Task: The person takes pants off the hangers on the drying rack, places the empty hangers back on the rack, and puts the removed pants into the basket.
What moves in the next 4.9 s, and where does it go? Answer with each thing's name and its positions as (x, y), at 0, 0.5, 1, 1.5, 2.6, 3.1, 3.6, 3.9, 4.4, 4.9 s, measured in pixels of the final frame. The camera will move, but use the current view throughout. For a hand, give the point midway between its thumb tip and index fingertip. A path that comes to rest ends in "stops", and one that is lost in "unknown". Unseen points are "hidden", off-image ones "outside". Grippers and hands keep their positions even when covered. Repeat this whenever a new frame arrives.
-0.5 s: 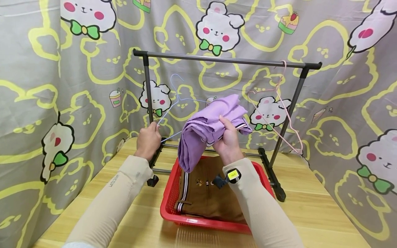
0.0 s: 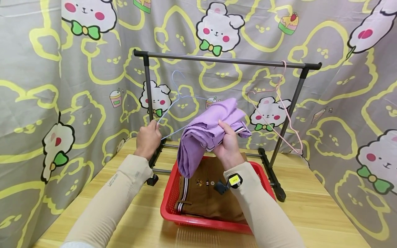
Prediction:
purple pants: (208, 130) (207, 135) (206, 139) (205, 141) (202, 148) (198, 152) (199, 155) (203, 158) (209, 165) (214, 170)
light blue hanger: (182, 110) (183, 106) (183, 102) (182, 97) (182, 97) (181, 97) stops
left hand: (157, 126) (156, 123) (156, 119) (156, 116) (161, 113) (160, 114) (161, 115) (161, 111) (161, 110) (165, 111)
right hand: (218, 119) (217, 124) (215, 128) (214, 131) (210, 137) (205, 142) (208, 149) (214, 153) (225, 161) (234, 169)

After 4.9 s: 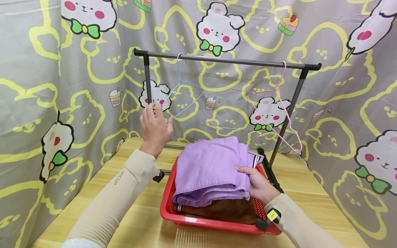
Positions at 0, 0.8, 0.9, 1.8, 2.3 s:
purple pants: (214, 170) (215, 174) (216, 174) (217, 174) (218, 177)
left hand: (165, 111) (191, 129) (192, 131) (208, 163) (211, 173)
right hand: (235, 168) (240, 179) (241, 178) (239, 159) (224, 167)

